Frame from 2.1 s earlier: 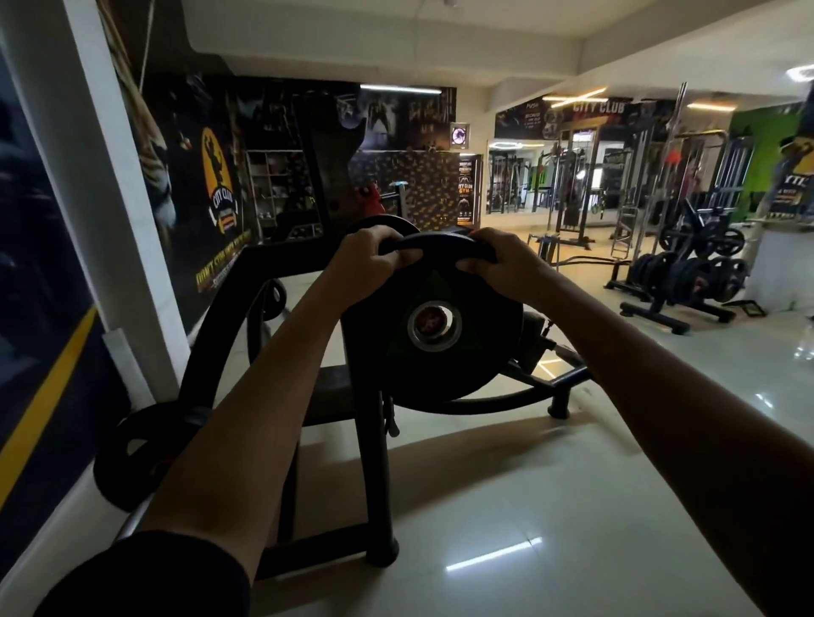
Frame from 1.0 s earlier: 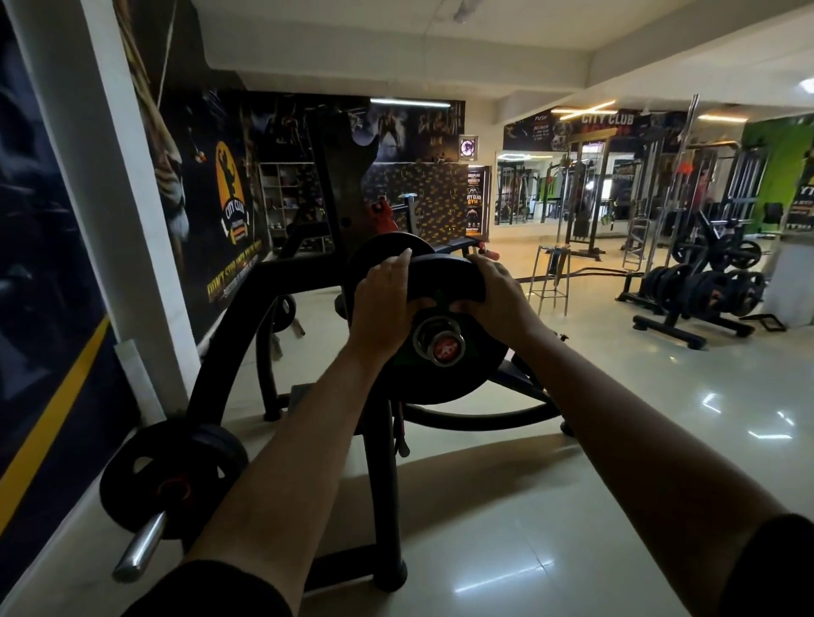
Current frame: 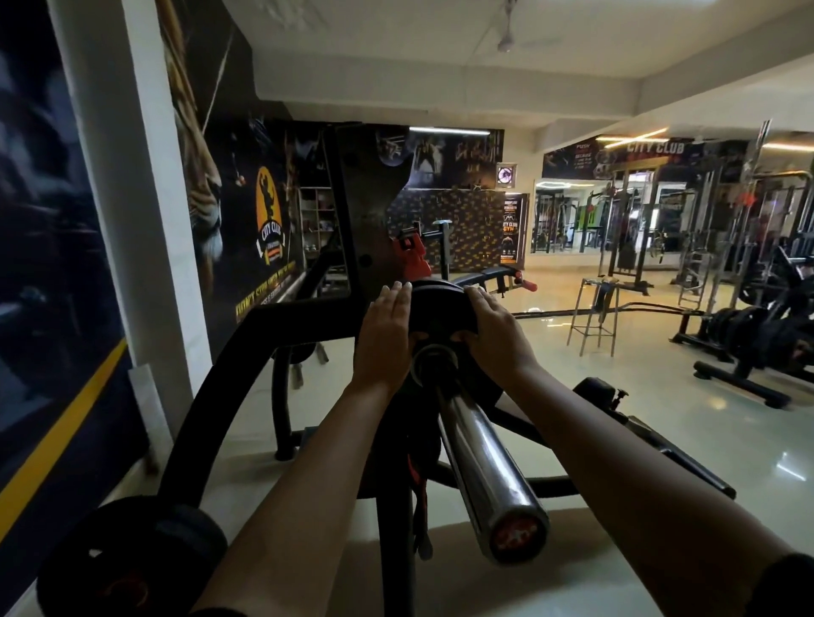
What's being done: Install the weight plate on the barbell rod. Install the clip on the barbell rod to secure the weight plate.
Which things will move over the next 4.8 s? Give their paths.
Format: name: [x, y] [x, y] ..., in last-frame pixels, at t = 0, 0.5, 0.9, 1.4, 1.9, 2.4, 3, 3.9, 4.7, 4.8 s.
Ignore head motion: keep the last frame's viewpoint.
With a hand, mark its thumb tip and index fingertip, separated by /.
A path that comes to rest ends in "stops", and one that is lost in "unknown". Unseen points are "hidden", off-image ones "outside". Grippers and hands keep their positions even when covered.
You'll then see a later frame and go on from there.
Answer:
red barbell collar clip: [411, 256] [411, 256] [411, 256] [411, 256] [411, 256] [411, 256] [412, 260] [477, 244] [662, 551] [660, 591]
left hand: [411, 318]/[401, 278] [412, 316]/[399, 279] [445, 346]/[415, 296] [569, 445]/[510, 364] [615, 397]/[573, 337] [491, 296]/[455, 268] [469, 282]/[429, 276] [495, 283]/[463, 265] [700, 571]/[599, 515] [686, 611]/[617, 555]
right hand: [459, 331]/[470, 285] [453, 323]/[464, 278] [481, 342]/[487, 294] [600, 431]/[592, 357] [623, 399]/[614, 342] [507, 308]/[502, 282] [429, 282]/[420, 273] [501, 248]/[488, 245] [720, 503]/[723, 539] [728, 539]/[690, 558]

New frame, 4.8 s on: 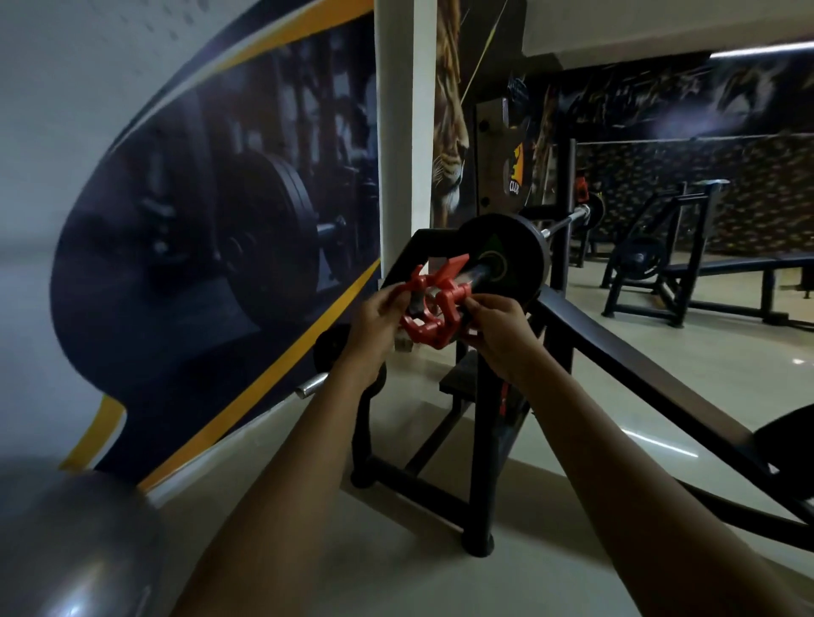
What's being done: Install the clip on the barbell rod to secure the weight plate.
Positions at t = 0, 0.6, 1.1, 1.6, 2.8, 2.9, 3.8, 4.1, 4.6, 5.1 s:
red barbell collar clip: [434, 309] [425, 315] [441, 296] [476, 267] stops
left hand: [412, 291]/[416, 286] [399, 297]/[402, 289] [414, 283]/[423, 280] [466, 240]/[467, 261] [483, 229]/[487, 262] [482, 230]/[488, 259] [470, 244]/[473, 261] [450, 263]/[451, 271] [413, 348]/[417, 355] [472, 420]/[466, 394]
right hand: [467, 301]/[449, 302] [437, 310]/[433, 302] [457, 295]/[459, 283] [494, 263]/[496, 264] [497, 259]/[502, 274] [497, 259]/[502, 274] [500, 261]/[495, 266] [486, 271]/[477, 274] [445, 363]/[454, 354] [508, 438]/[546, 413]

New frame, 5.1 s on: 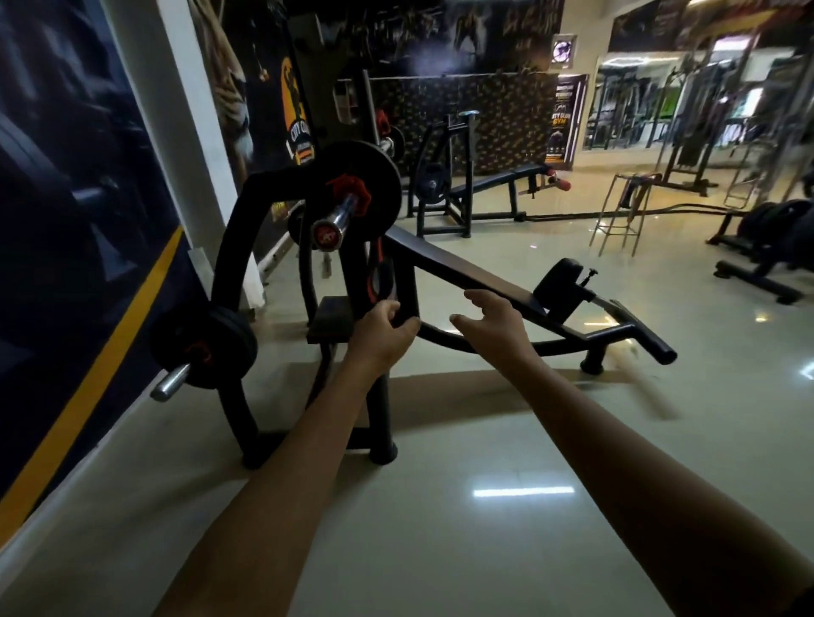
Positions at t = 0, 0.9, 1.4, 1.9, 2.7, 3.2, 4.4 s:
left hand: [418, 314]/[398, 300] [621, 327]/[615, 304] [716, 290]/[707, 271] [725, 263]/[718, 251] [697, 219]/[686, 212] [633, 194]/[624, 190] [489, 165]/[482, 161]
right hand: [451, 315]/[467, 289] [638, 335]/[649, 315] [732, 296]/[735, 281] [742, 272]/[745, 263] [708, 219]/[704, 214] [639, 194]/[634, 189] [487, 164]/[480, 160]

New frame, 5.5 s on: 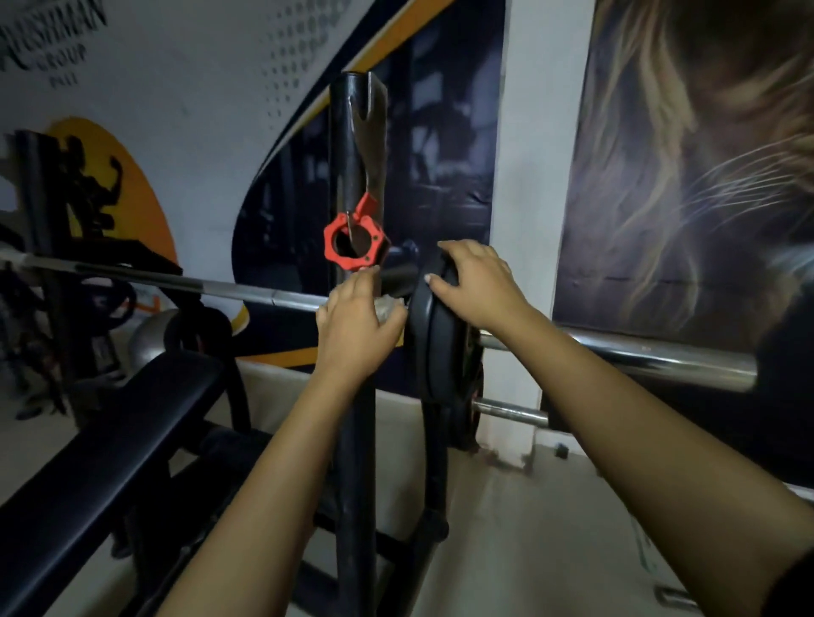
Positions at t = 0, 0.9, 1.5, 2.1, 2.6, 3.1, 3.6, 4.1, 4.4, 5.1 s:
red barbell collar clip: [354, 239] [362, 229] [382, 214] [622, 265] [806, 362] [754, 368] [718, 364] [606, 341] [533, 333] [514, 316]
left hand: [400, 298]/[379, 262] [383, 241]/[324, 216] [409, 229]/[346, 190] [637, 308]/[575, 234] outside [773, 407]/[788, 343] [740, 397]/[738, 345] [605, 370]/[603, 324] [537, 358]/[518, 327] [534, 275]/[519, 311]
right hand: [428, 275]/[442, 240] [423, 260]/[440, 243] [434, 208]/[425, 213] [663, 243]/[637, 237] outside/[787, 322] [770, 351]/[736, 326] [736, 345]/[709, 326] [638, 318]/[611, 333] [563, 310]/[542, 319] [517, 309]/[502, 314]

